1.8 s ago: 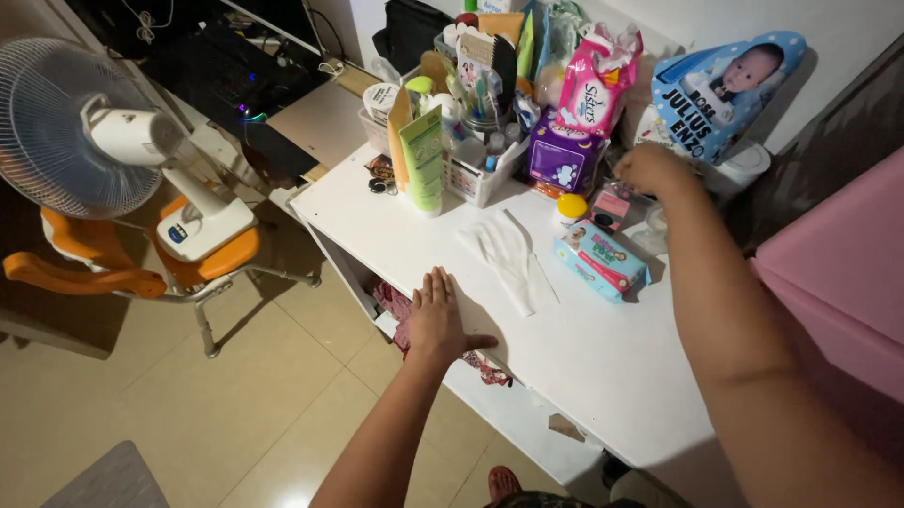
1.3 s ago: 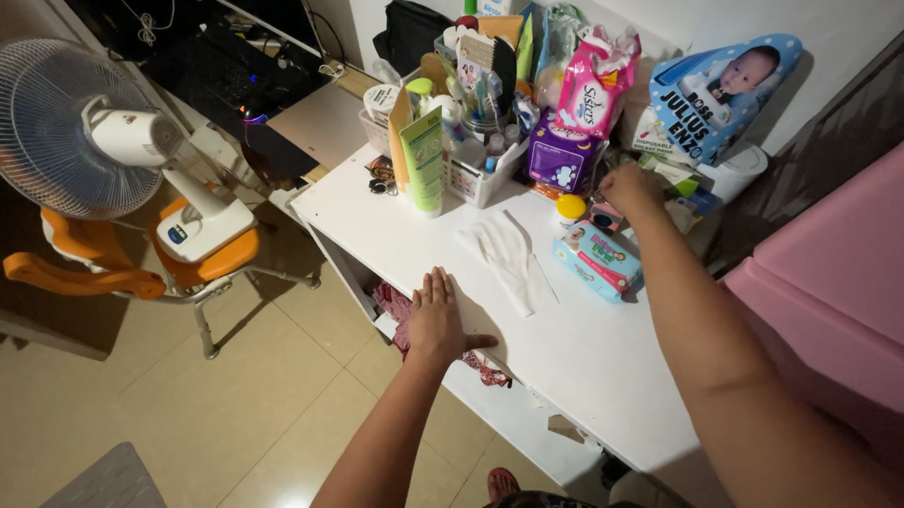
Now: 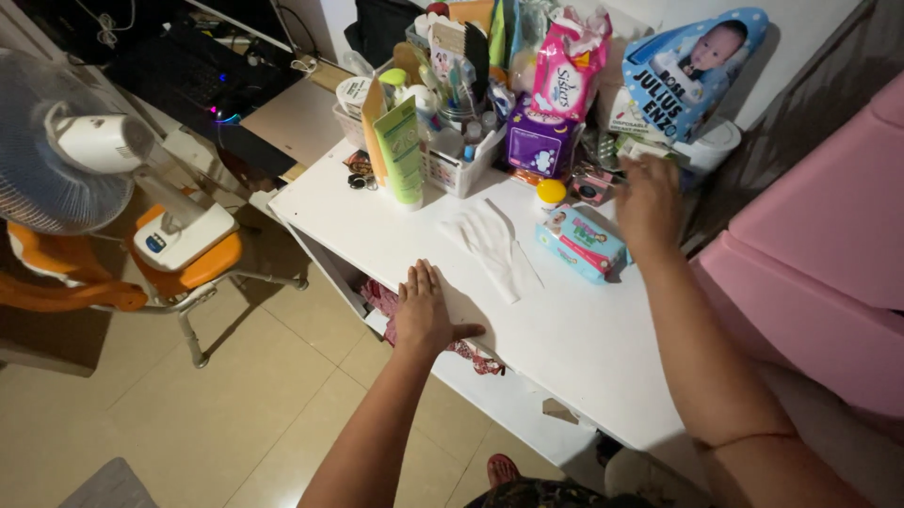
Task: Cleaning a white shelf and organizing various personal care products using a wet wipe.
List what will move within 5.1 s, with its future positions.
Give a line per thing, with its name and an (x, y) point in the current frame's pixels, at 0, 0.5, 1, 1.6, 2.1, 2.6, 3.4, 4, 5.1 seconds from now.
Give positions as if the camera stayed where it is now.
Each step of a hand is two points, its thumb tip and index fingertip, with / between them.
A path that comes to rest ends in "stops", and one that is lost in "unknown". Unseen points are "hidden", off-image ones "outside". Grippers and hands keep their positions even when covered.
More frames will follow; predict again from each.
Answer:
white wet wipe: (489, 246) (489, 246) (489, 246) (479, 223) (493, 183) (495, 236) (500, 225) (499, 196) (568, 276)
light blue pack of baby wipes: (581, 244) (581, 244) (581, 244) (581, 244) (581, 244) (594, 244) (617, 227) stops
right hand: (616, 187)/(616, 161) (641, 178)/(638, 165) (568, 231)/(567, 202) (451, 252)/(458, 214) (461, 198)/(482, 174) (508, 258)/(515, 217) (483, 276)/(487, 235) (464, 227)/(483, 195) (533, 330)/(543, 284)

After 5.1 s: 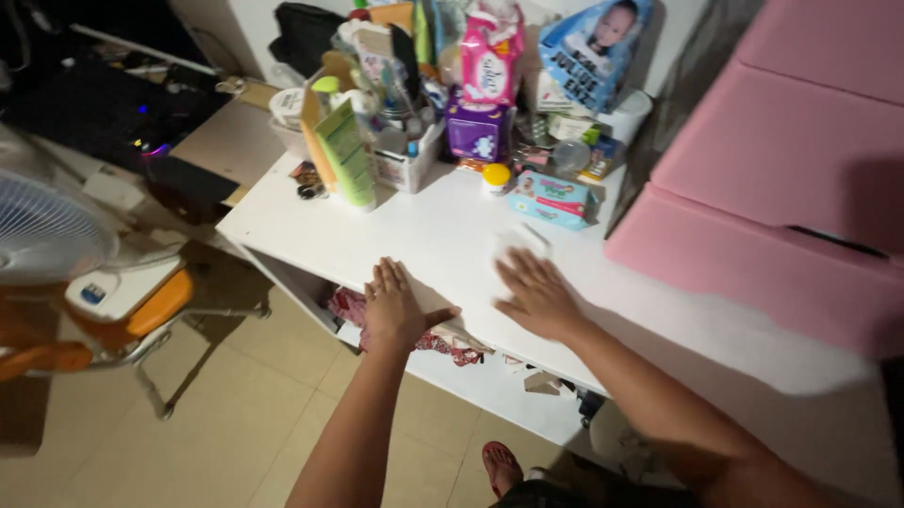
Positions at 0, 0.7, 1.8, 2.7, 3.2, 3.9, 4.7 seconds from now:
white wet wipe: (520, 248) (426, 304) (458, 277) (410, 240) (433, 208) (516, 270) (625, 314)
left hand: (459, 316)/(390, 260) (318, 405)/(308, 390) (408, 314)/(422, 307) (376, 302)/(394, 304) (396, 295)/(409, 298) (403, 402)/(434, 389) (392, 416)/(422, 384)
right hand: (496, 304)/(499, 261) (436, 360)/(412, 321) (484, 328)/(452, 301) (424, 279)/(396, 257) (431, 247)/(421, 215) (500, 305)/(502, 267) (584, 360)/(601, 312)

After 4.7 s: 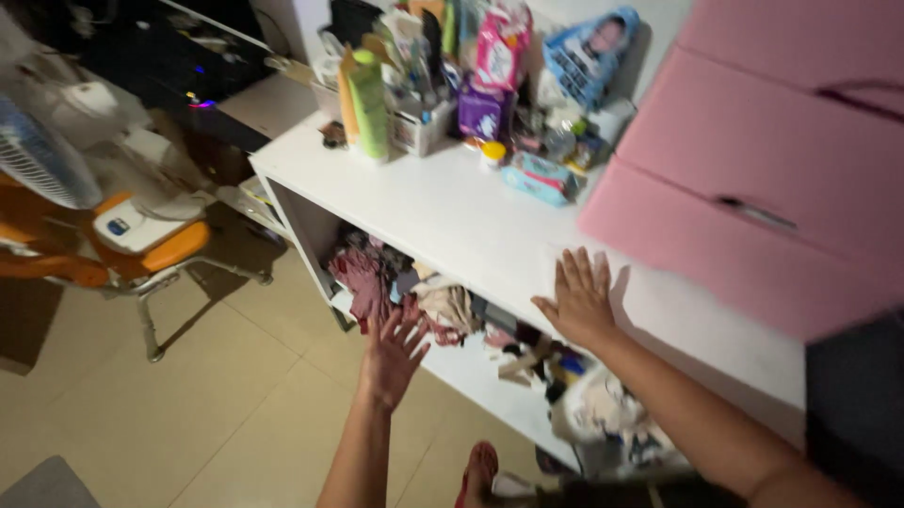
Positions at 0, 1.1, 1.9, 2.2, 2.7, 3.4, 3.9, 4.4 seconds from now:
white wet wipe: (576, 264) (577, 294) (540, 266) (585, 263) (507, 210) (649, 273) (588, 259) (590, 259)
left hand: (369, 317)/(399, 306) (403, 299)/(428, 287) (384, 292)/(414, 281) (387, 298)/(416, 286) (388, 304)/(416, 292) (378, 330)/(409, 314) (350, 358)/(389, 335) (359, 356)/(395, 333)
right hand: (538, 300)/(558, 263) (540, 338)/(541, 297) (523, 293)/(511, 263) (562, 289)/(550, 259) (491, 232)/(484, 205) (613, 292)/(620, 261) (569, 266)/(571, 236) (571, 272)/(572, 240)

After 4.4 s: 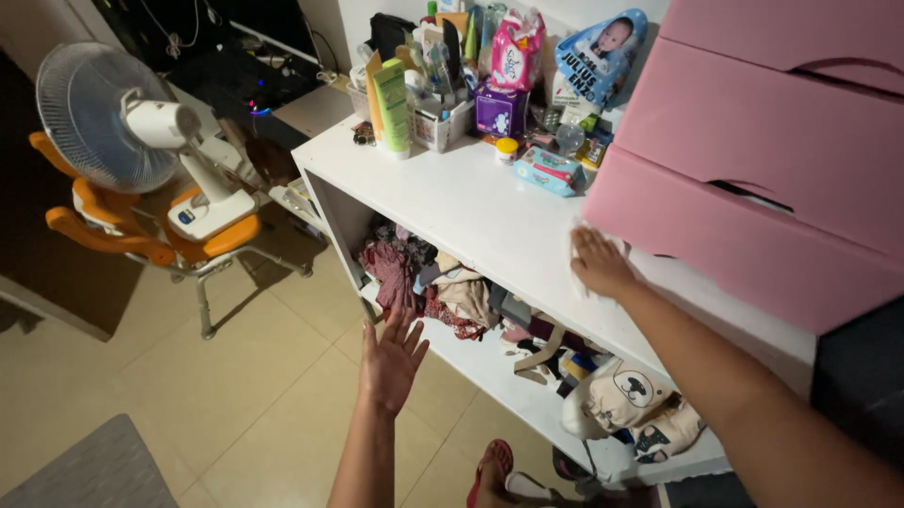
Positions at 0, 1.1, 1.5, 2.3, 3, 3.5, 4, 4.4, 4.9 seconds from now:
white wet wipe: (593, 247) (571, 267) (550, 246) (541, 240) (538, 226) (577, 283) outside outside (718, 16)
left hand: (366, 321)/(401, 306) (403, 299)/(437, 290) (416, 293)/(448, 287) (426, 291)/(456, 288) (429, 287)/(461, 286) (463, 248)/(481, 230) (550, 234)/(540, 212) stops
right hand: (575, 259)/(576, 229) (564, 292)/(549, 262) (531, 272)/(530, 240) (520, 266)/(518, 231) (509, 245)/(522, 212) (586, 280)/(580, 258) outside (747, 27)/outside (687, 83)/(694, 14)

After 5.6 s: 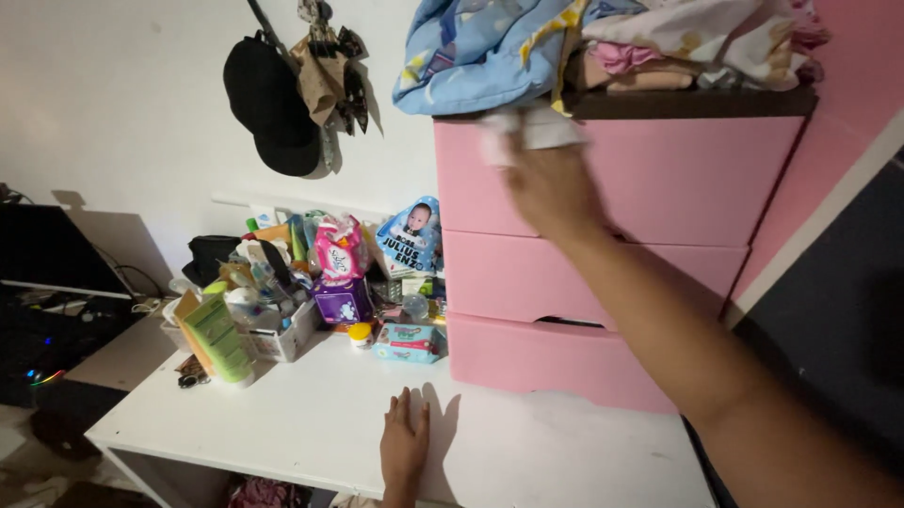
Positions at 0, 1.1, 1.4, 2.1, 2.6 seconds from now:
white wet wipe: (531, 133) (505, 203) (738, 193) (502, 207) (712, 219)
right hand: (508, 173)/(517, 120) (478, 242)/(496, 194) (660, 198)/(724, 174) (472, 249)/(493, 207) (636, 218)/(698, 200)

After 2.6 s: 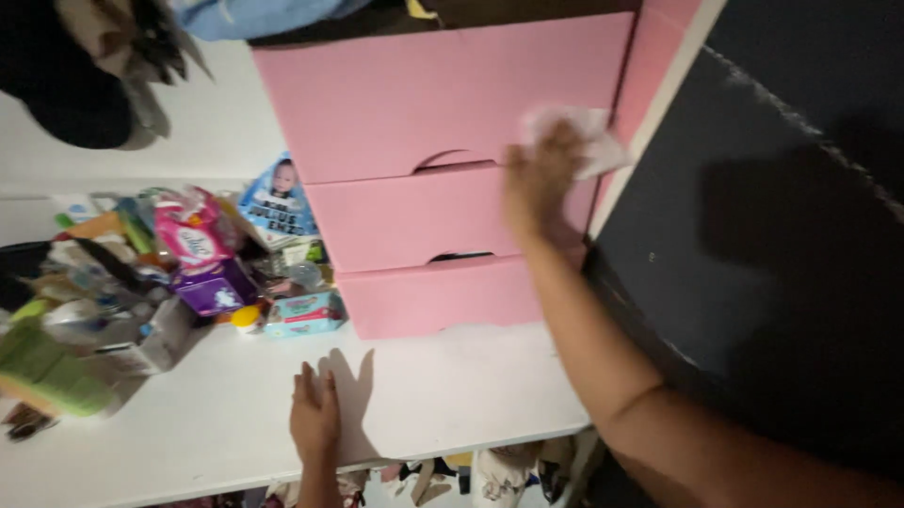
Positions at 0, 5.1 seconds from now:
white wet wipe: (576, 138) (505, 46)
right hand: (509, 147)/(563, 121) (440, 83)/(470, 28)

